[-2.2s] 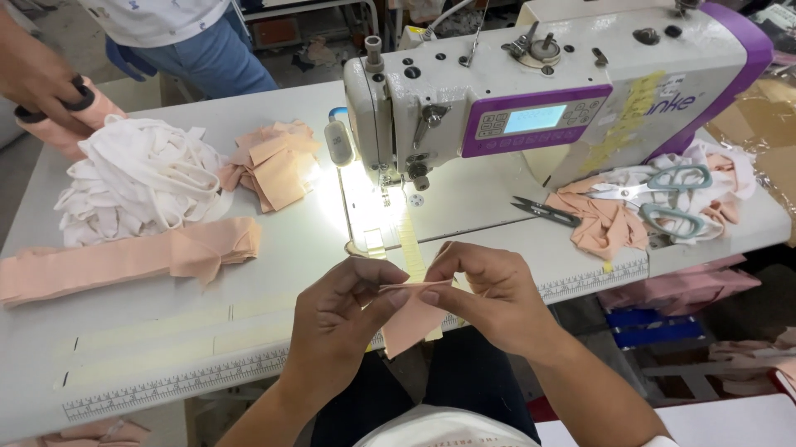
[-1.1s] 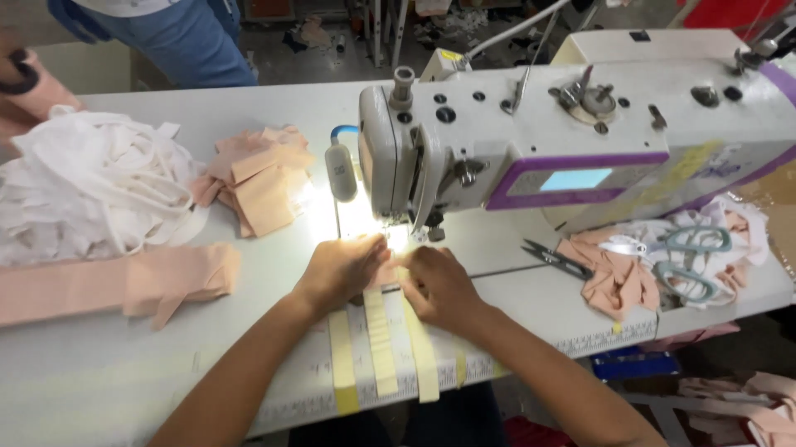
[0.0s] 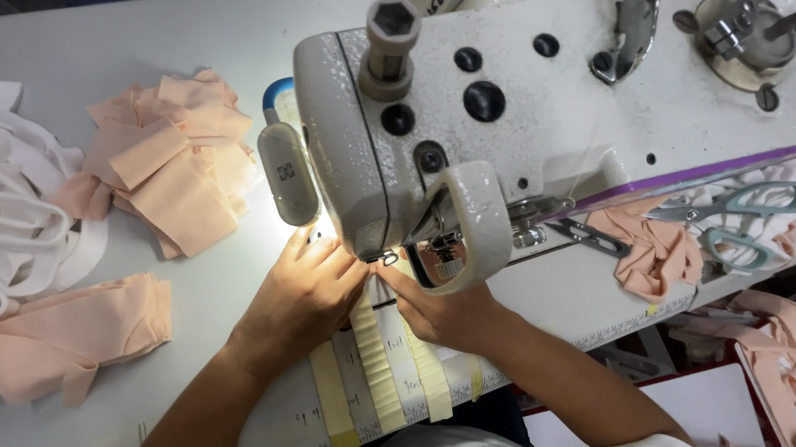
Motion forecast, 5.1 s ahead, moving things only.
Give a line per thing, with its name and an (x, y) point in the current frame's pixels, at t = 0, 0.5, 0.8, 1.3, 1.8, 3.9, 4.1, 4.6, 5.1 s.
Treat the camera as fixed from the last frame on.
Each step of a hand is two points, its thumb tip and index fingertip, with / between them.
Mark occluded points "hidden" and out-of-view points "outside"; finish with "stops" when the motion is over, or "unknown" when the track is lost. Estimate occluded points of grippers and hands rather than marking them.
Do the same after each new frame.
peach fabric band: (372, 269) (373, 272) (374, 271) (331, 231) (177, 231) (159, 261) stops
peach fabric strip: hidden hidden hidden (33, 329) (33, 329) (33, 329) outside outside outside
left hand: (357, 262)/(351, 285) (359, 273)/(360, 282) (357, 271)/(363, 281) (339, 256)/(347, 235) (254, 240)/(266, 245) outside (128, 399)/(58, 369) (19, 363)/(53, 347) (146, 409)/(165, 385)
right hand: (411, 294)/(399, 288) (414, 296)/(421, 308) (409, 289)/(383, 272) (391, 283)/(382, 264) (396, 273)/(398, 258) (139, 325)/(126, 319) (107, 344)/(113, 356) (301, 380)/(294, 371) (235, 433)/(202, 355)

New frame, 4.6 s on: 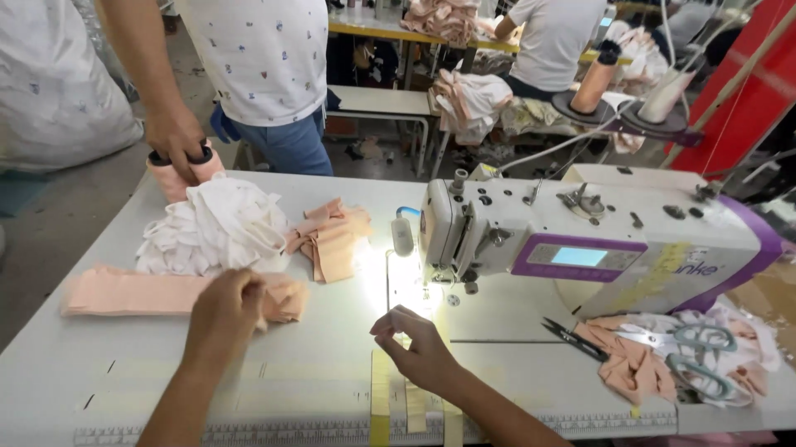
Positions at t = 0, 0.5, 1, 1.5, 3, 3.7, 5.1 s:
peach fabric strip: (193, 296) (255, 280) (409, 356) (396, 359) (397, 382) (402, 395) (372, 364)
peach fabric strip: (180, 296) (242, 285) (388, 349) (360, 355) (288, 395) (261, 404) (251, 384)
left hand: (260, 285)/(266, 290) (336, 286)/(353, 271) (339, 354)/(339, 337) (264, 359)/(267, 357) (255, 371)/(244, 375) (381, 401)/(358, 408) (341, 352)/(351, 341)
right hand: (378, 336)/(373, 335) (349, 330)/(354, 284) (463, 382)/(452, 371) (490, 371)/(472, 361) (456, 369)/(451, 355) (420, 374)/(408, 357) (455, 348)/(448, 334)

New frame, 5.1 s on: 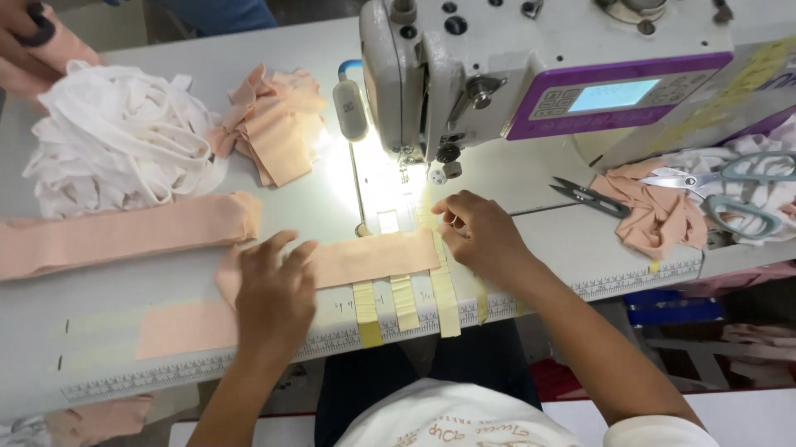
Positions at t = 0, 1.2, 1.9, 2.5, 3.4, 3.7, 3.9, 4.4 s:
peach fabric strip: (354, 260) (379, 256) (441, 322) (426, 350) (426, 345) (424, 346) (419, 331) (417, 322)
left hand: (306, 264)/(317, 248) (418, 239)/(416, 240) (430, 303)/(424, 280) (425, 325)/(426, 314) (418, 322)/(415, 330) (410, 315)/(412, 321) (408, 316)/(401, 325) (418, 324)/(412, 338)
right hand: (444, 231)/(434, 215) (428, 258)/(438, 238) (467, 307)/(481, 308) (442, 332)/(437, 329) (440, 321)/(436, 319) (439, 324)/(438, 319) (430, 318)/(434, 317) (439, 320)/(438, 316)

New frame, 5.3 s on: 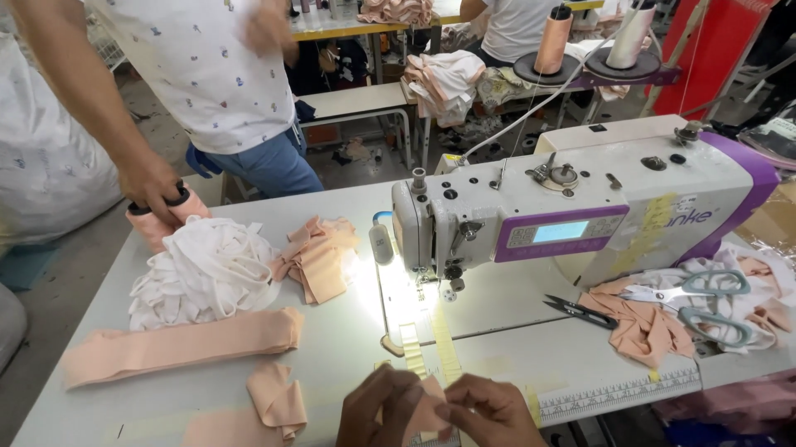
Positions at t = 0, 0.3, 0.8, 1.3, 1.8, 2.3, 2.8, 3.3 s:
peach fabric strip: (427, 407) (414, 337) (422, 326) (426, 324) (431, 321) (429, 318) (433, 318) (419, 306)
left hand: (415, 389)/(416, 405) (408, 320)/(405, 327) (419, 313)/(418, 318) (422, 313)/(416, 316) (430, 325)/(433, 317) (427, 319)/(429, 313) (425, 323)/(433, 311) (419, 307)/(418, 308)
right hand: (438, 409)/(440, 415) (432, 341)/(436, 337) (446, 338)/(436, 337) (449, 342)/(441, 341) (451, 333)/(437, 328) (452, 334)/(436, 325) (452, 334)/(436, 320) (435, 330)/(434, 308)

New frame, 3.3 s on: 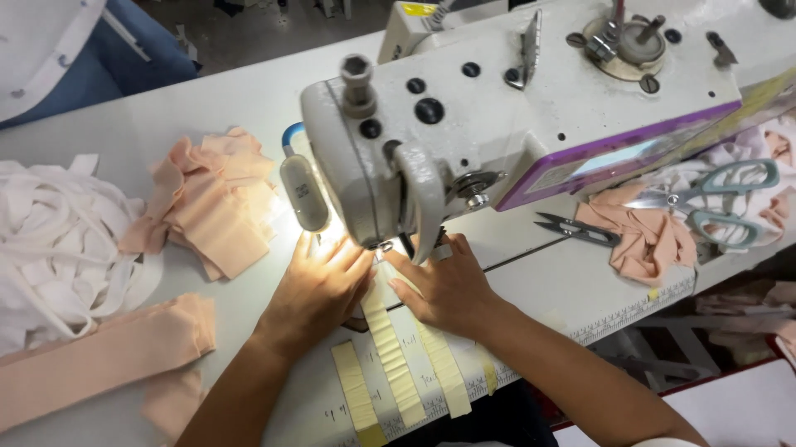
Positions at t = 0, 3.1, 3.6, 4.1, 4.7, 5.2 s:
bundle of white and peach scraps: (755, 173) (755, 173) (755, 173) (756, 177) outside (795, 192)
white fabric scrap: hidden (746, 157) (624, 202) (620, 194) stops
right hand: (392, 277)/(387, 250) outside (647, 193)/(645, 180) (779, 234)/outside outside outside/(788, 233)

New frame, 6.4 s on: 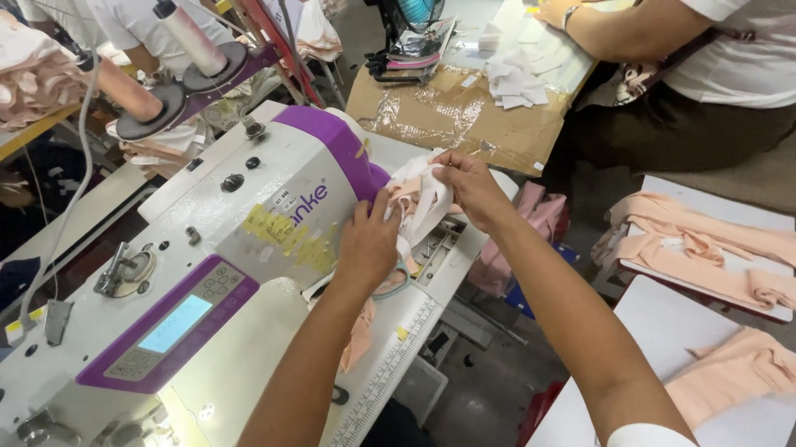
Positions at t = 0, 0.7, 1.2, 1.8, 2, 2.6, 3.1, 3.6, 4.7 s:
white fabric loop: (427, 199) (319, 166) (152, 388) outside outside outside outside outside outside
left hand: (384, 231)/(396, 208) (293, 134)/(312, 113) (17, 408)/(36, 371) outside outside outside outside outside outside
right hand: (433, 173)/(429, 169) (428, 208)/(422, 200) (232, 354)/(215, 368) outside outside outside outside outside outside

